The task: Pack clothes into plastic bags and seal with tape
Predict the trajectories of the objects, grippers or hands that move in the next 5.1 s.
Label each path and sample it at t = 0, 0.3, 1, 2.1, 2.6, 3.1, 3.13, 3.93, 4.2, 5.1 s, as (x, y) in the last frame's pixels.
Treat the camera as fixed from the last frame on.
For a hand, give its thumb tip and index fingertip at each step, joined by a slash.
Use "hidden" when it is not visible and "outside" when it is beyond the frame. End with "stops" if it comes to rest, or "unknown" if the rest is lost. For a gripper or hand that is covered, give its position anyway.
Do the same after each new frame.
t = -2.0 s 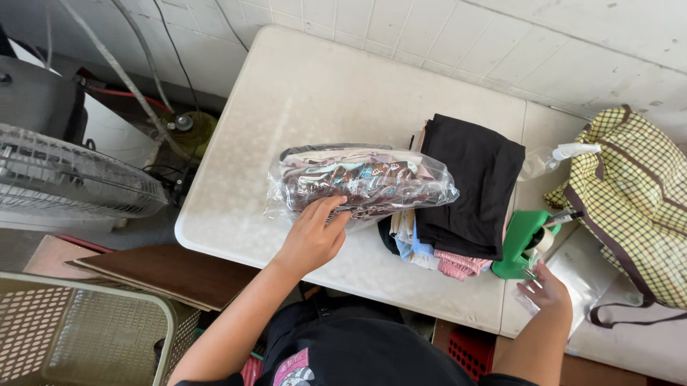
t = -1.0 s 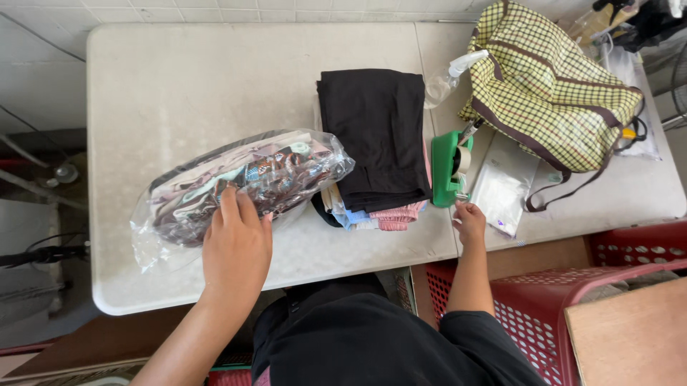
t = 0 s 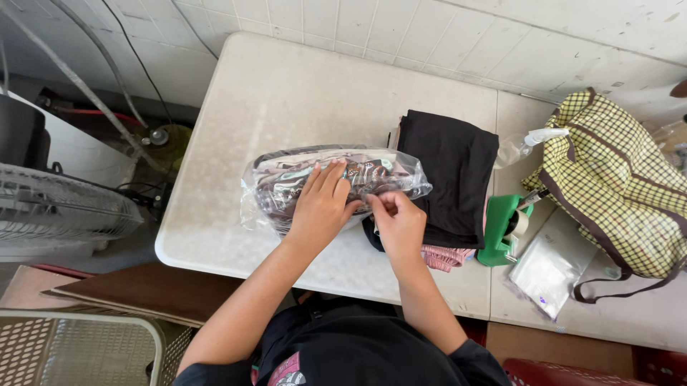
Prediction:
clear plastic bag of folded clothes: (333, 187) (335, 190) (333, 188) (326, 191) (332, 192) (339, 190) (339, 190) (339, 191) (339, 185) (320, 154)
left hand: (361, 202)/(344, 185) (365, 207)/(353, 173) (367, 210)/(355, 170) (269, 204)/(248, 172) (266, 210)/(248, 179) (262, 217)/(251, 200) (261, 217)/(251, 202) (231, 219)/(235, 194) (245, 143)/(275, 130) (326, 229)/(327, 204)
right hand: (369, 200)/(378, 204) (372, 212)/(380, 210) (517, 234)/(529, 238) (505, 270)/(509, 280) (481, 291)/(489, 298) (304, 255)/(306, 254) (298, 254)/(300, 254) (295, 230)/(300, 210) (339, 248)/(354, 236) (359, 170)/(364, 152)

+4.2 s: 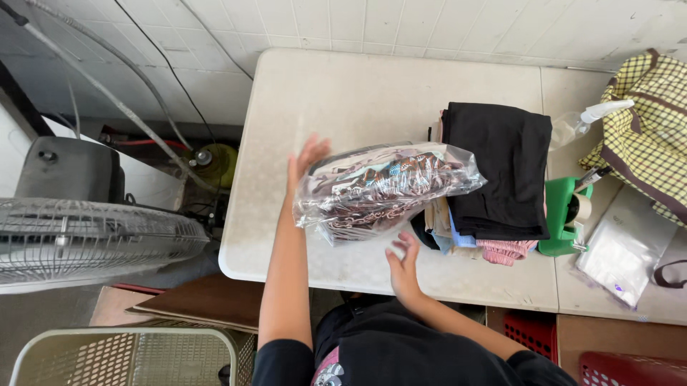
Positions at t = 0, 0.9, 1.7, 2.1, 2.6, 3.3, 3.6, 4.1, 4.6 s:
clear plastic bag of folded clothes: (384, 188) (366, 160) (369, 156) (373, 162) (373, 163) (379, 149) (387, 149) (394, 156) (402, 160)
left hand: (292, 158)/(316, 141) (379, 232)/(379, 209) (373, 225)/(378, 204) (367, 222)/(371, 223) (382, 241)/(381, 235) (411, 206)/(410, 197) (417, 201)/(405, 182) (403, 206)/(399, 203) (401, 205)/(388, 192)
right hand: (390, 249)/(403, 236) (405, 171)/(409, 153) (374, 200)/(384, 195) (390, 233)/(386, 190) (385, 215)/(389, 204) (415, 199)/(418, 197) (417, 193)/(423, 194) (604, 196)/(611, 195) (578, 226)/(584, 237)

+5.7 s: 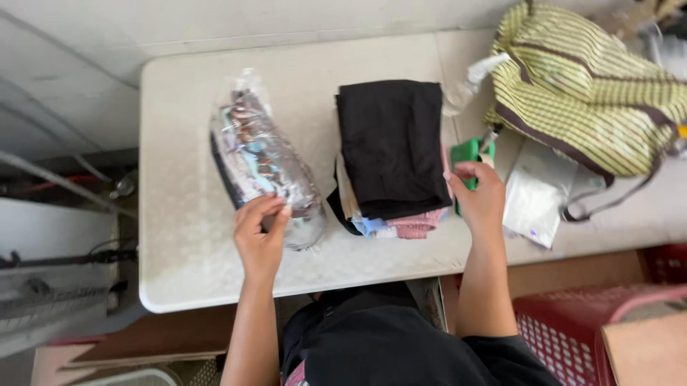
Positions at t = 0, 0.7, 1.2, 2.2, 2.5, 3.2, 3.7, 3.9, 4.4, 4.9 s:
clear plastic bag of folded clothes: (265, 166) (242, 157) (237, 154) (274, 188) (265, 197) (293, 157) (269, 164) (266, 167) (270, 160) (278, 159)
left hand: (289, 206)/(281, 200) (284, 206)/(281, 199) (283, 203)/(265, 192) (227, 248)/(200, 249) (260, 234)/(232, 232) (269, 209)/(275, 205) (284, 219)/(280, 223) (278, 227)/(264, 225) (301, 215)/(294, 219) (270, 228)/(272, 225)
right hand: (443, 181)/(454, 175) (282, 198)/(284, 193) (267, 178)/(267, 131) (347, 166)/(334, 168) (290, 158)/(274, 155) (340, 175)/(342, 153) (296, 204)/(299, 187) (276, 224)/(266, 222) (273, 234)/(279, 213) (299, 204)/(287, 197)

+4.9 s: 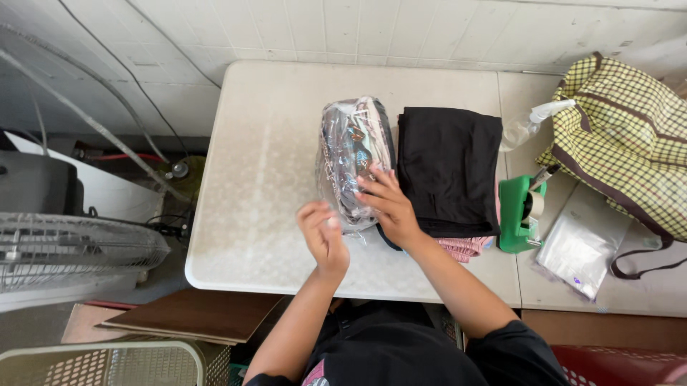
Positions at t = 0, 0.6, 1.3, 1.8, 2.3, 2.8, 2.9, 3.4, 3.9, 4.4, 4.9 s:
left hand: (342, 220)/(342, 219) (377, 215)/(369, 191) (362, 200)/(354, 187) (358, 206)/(350, 200) (356, 205)/(348, 199) (357, 206)/(350, 199) (358, 207)/(350, 199) (362, 205)/(356, 195) (365, 199)/(365, 197) (360, 199)/(365, 194) (361, 189)/(372, 182)
right hand: (365, 205)/(356, 197) (368, 217)/(374, 217) (505, 188)/(507, 153) (533, 220)/(538, 230) (539, 250)/(544, 259) (526, 256)/(534, 262) (528, 256)/(538, 260) (504, 286)/(517, 292) (385, 216)/(394, 203) (363, 193)/(374, 187) (378, 157)/(394, 118)

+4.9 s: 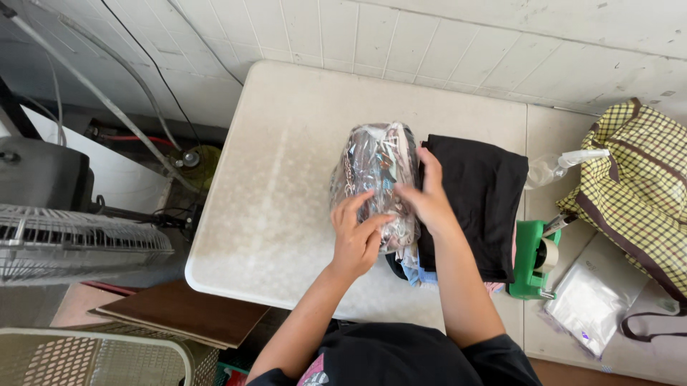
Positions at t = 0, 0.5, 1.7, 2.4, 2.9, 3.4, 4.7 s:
clear plastic bag of folded clothes: (377, 184) (344, 190) (295, 240) (295, 243) (298, 241) (295, 243) (294, 252)
left hand: (378, 224)/(391, 218) (287, 203)/(290, 186) (240, 243)/(242, 233) (338, 233)/(331, 212) (339, 233)/(332, 211) (337, 232)/(330, 211) (353, 315)/(366, 298)
right hand: (399, 189)/(420, 151) (372, 156)/(370, 153) (535, 271)/(531, 268) (554, 279)/(557, 289) (547, 305)/(552, 313) (529, 322)/(541, 325) (373, 282)/(375, 272)

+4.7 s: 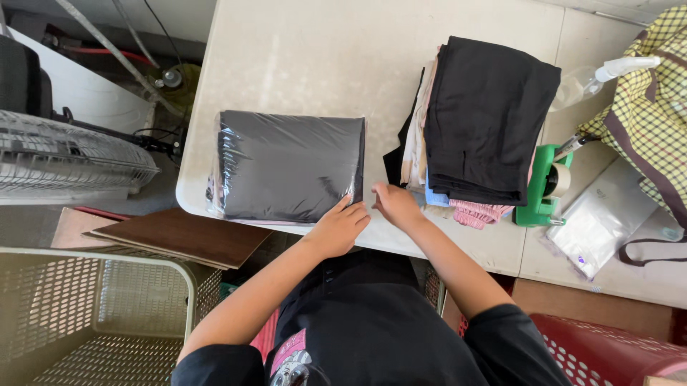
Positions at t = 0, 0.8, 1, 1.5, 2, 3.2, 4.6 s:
clear plastic bag of folded clothes: (290, 168) (291, 167) (291, 166) (291, 166) (291, 166) (285, 175) (275, 181)
left hand: (353, 235)/(367, 218) (360, 221)/(364, 218) (360, 220)/(363, 219) (363, 222)/(363, 220) (357, 220)/(361, 220) (377, 133)/(376, 131) (353, 156)/(359, 159)
right hand: (374, 204)/(376, 193) (567, 171)/(565, 178) (590, 193)/(595, 197) (560, 204)/(562, 212) (550, 230)/(555, 236) (369, 208)/(371, 199) (369, 162)/(372, 166)

